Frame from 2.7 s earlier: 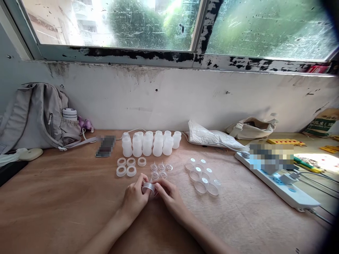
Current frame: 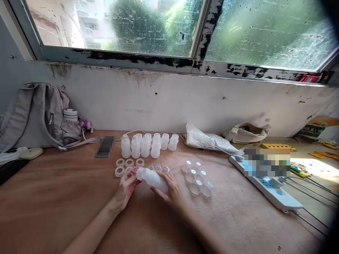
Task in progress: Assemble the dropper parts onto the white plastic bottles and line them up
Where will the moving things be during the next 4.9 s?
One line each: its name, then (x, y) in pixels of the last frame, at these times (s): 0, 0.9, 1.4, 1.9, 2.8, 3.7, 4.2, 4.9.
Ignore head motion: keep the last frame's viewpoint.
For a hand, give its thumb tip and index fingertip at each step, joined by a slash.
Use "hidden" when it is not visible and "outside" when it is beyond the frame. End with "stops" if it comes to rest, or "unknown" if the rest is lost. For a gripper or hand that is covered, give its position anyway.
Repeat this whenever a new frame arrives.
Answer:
translucent collar with clear nipple: (139, 174) (140, 176) (140, 178) (142, 174) (143, 175) (137, 186) (136, 187) (142, 168)
white plastic bottle: (154, 180) (154, 190) (153, 193) (154, 189) (154, 189) (148, 198) (148, 203) (139, 187)
left hand: (136, 171)/(139, 168) (136, 174)/(142, 167) (139, 174)/(140, 168) (141, 178)/(139, 167) (143, 178)/(142, 169) (144, 182)/(144, 182) (142, 183)/(143, 184) (140, 176)/(145, 177)
right hand: (153, 188)/(154, 174) (157, 180)/(147, 188) (154, 183)/(148, 189) (155, 181)/(150, 187) (154, 183)/(154, 188) (144, 205)/(148, 194) (146, 200)/(145, 196) (154, 191)/(154, 194)

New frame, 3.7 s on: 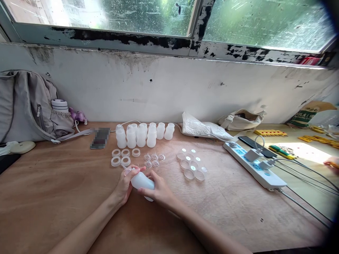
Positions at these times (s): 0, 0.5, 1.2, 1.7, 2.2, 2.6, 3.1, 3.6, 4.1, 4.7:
translucent collar with clear nipple: (132, 174) (131, 174) (138, 157) (136, 154) (147, 166) (152, 173) (155, 183) (159, 190) stops
white plastic bottle: (143, 184) (143, 188) (135, 173) (134, 169) (137, 171) (139, 175) (142, 184) (145, 192) stops
clear plastic cap: (189, 173) (189, 173) (189, 173) (190, 173) (163, 164) (160, 172) (161, 182) (163, 190) stops
left hand: (139, 169)/(140, 170) (138, 171)/(139, 172) (136, 165)/(141, 166) (131, 162)/(136, 161) (140, 172)/(140, 161) (144, 176)/(144, 166) (146, 177)/(148, 178) (143, 175)/(145, 186) (145, 182)/(147, 189) (147, 188)/(148, 186)
right hand: (140, 191)/(144, 181) (142, 187)/(141, 183) (150, 178)/(150, 180) (191, 171)/(189, 166) (166, 157)/(167, 159) (161, 165)/(163, 168) (164, 177)/(159, 180) (164, 184)/(160, 186) (165, 182)/(161, 186) (159, 177)/(156, 183)

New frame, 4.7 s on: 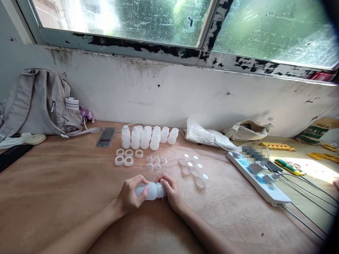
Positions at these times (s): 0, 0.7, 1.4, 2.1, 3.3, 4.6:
translucent collar with clear nipple: (160, 190) (182, 140) (165, 131) stops
white plastic bottle: (148, 191) (171, 146) (163, 141) stops
translucent collar ring: (129, 162) (129, 162) (128, 162) (141, 165) (146, 176) (148, 174)
clear silicone nipple: (158, 167) (158, 167) (158, 167) (158, 166) (147, 176) (148, 173)
clear plastic cap: (164, 190) (187, 138) (166, 129) stops
left hand: (149, 188)/(149, 186) (139, 167)/(138, 162) (131, 165)/(131, 163) (141, 170)/(142, 158) (148, 182)/(148, 171) (147, 178)/(148, 172)
right hand: (160, 178)/(157, 184) (182, 142)/(188, 135) (164, 135)/(168, 129) (157, 169)/(158, 165) (151, 174)/(150, 166) (150, 177)/(149, 171)

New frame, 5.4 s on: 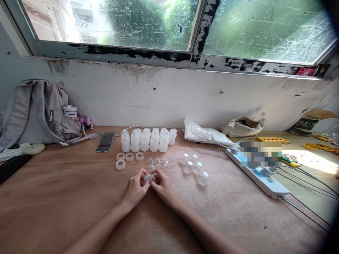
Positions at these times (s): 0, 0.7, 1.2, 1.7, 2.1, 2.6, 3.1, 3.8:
white plastic bottle: (172, 137) (172, 137) (172, 137) (172, 137) (172, 137) (172, 137) (173, 136) (171, 154)
translucent collar ring: (149, 178) (149, 182) (145, 180) (146, 182) (150, 177) (145, 181) (140, 176) (139, 173)
clear silicone nipple: (149, 176) (150, 181) (145, 177) (147, 181) (151, 176) (145, 180) (141, 174) (140, 172)
left hand: (148, 182)/(148, 178) (148, 180)/(149, 180) (142, 179)/(142, 178) (147, 180)/(148, 175) (147, 178)/(149, 171) (149, 182)/(149, 179) (144, 175)/(143, 170) (142, 171)/(142, 167)
right hand: (152, 182)/(149, 176) (152, 179)/(152, 180) (149, 182)/(146, 179) (152, 174)/(152, 178) (156, 170)/(155, 173) (153, 177)/(153, 180) (179, 137)/(177, 129) (179, 148)/(181, 143)

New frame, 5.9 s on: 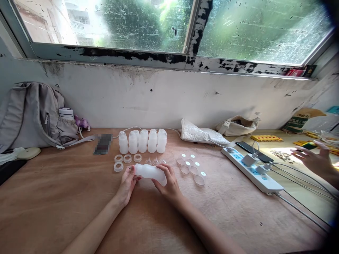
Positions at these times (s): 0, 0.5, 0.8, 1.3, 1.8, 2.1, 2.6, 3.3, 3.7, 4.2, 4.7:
white plastic bottle: (153, 174) (154, 173) (153, 179) (150, 178) (151, 174) (149, 176) (149, 178) (148, 183) (147, 186) (151, 198) (148, 187)
translucent collar ring: (137, 169) (138, 169) (139, 172) (136, 169) (138, 167) (136, 170) (139, 167) (136, 172) (138, 175) (141, 180) (148, 174)
clear silicone nipple: (132, 169) (133, 168) (135, 169) (132, 166) (133, 165) (132, 167) (135, 164) (132, 167) (134, 171) (138, 174) (149, 168)
clear plastic cap: (200, 179) (200, 179) (200, 179) (200, 179) (200, 179) (200, 179) (200, 179) (200, 179) (200, 179) (200, 179) (187, 174)
left hand: (134, 166)/(137, 166) (135, 167)/(137, 165) (139, 171)/(141, 164) (140, 170)/(139, 164) (139, 171)/(136, 161) (135, 168)/(134, 163) (137, 168)/(140, 165) (136, 168)/(140, 165) (148, 174)/(146, 171) (153, 184)/(153, 177) (155, 186)/(151, 174)
right hand: (156, 179)/(156, 167) (155, 179)/(160, 163) (160, 168)/(156, 189) (156, 174)/(152, 178) (156, 178)/(154, 170) (154, 178)/(152, 173) (151, 179)/(151, 180) (149, 185)/(149, 188) (143, 196)/(145, 179) (146, 213)/(145, 199) (186, 179)/(184, 172)

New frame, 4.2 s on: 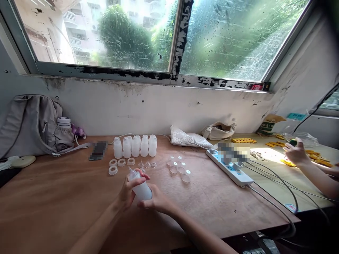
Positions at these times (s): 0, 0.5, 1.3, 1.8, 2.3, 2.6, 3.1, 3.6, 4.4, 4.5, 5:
white plastic bottle: (141, 188) (140, 181) (140, 181) (137, 177) (131, 178) (133, 179) (133, 187) (131, 191) (139, 177) (138, 177) (171, 140)
translucent collar ring: (133, 176) (140, 172) (141, 174) (144, 167) (145, 176) (147, 177) (148, 184) (147, 187) (147, 170) (146, 169) (182, 138)
clear silicone nipple: (131, 171) (141, 168) (141, 169) (147, 164) (149, 175) (151, 177) (152, 183) (151, 186) (150, 167) (149, 166) (187, 138)
clear plastic cap: (186, 178) (174, 172) (147, 161) (146, 163) (151, 176) (152, 178) (153, 184) (152, 187) (150, 167) (149, 166) (188, 137)
left hand: (144, 179)/(143, 173) (146, 182)/(143, 173) (145, 189)/(142, 178) (141, 185)/(137, 170) (135, 179)/(133, 174) (135, 181)/(134, 175) (135, 188)/(132, 182) (128, 190)/(130, 187) (139, 183)/(138, 174) (139, 184)/(137, 176) (141, 186)/(141, 175)
right hand: (138, 204)/(137, 194) (173, 176)/(172, 171) (147, 161)/(148, 155) (143, 160)/(146, 162) (151, 167)/(150, 176) (152, 170)/(150, 178) (154, 175)/(149, 183) (153, 179)/(146, 185) (141, 178)/(146, 164) (139, 182)/(142, 170) (168, 139)/(172, 138)

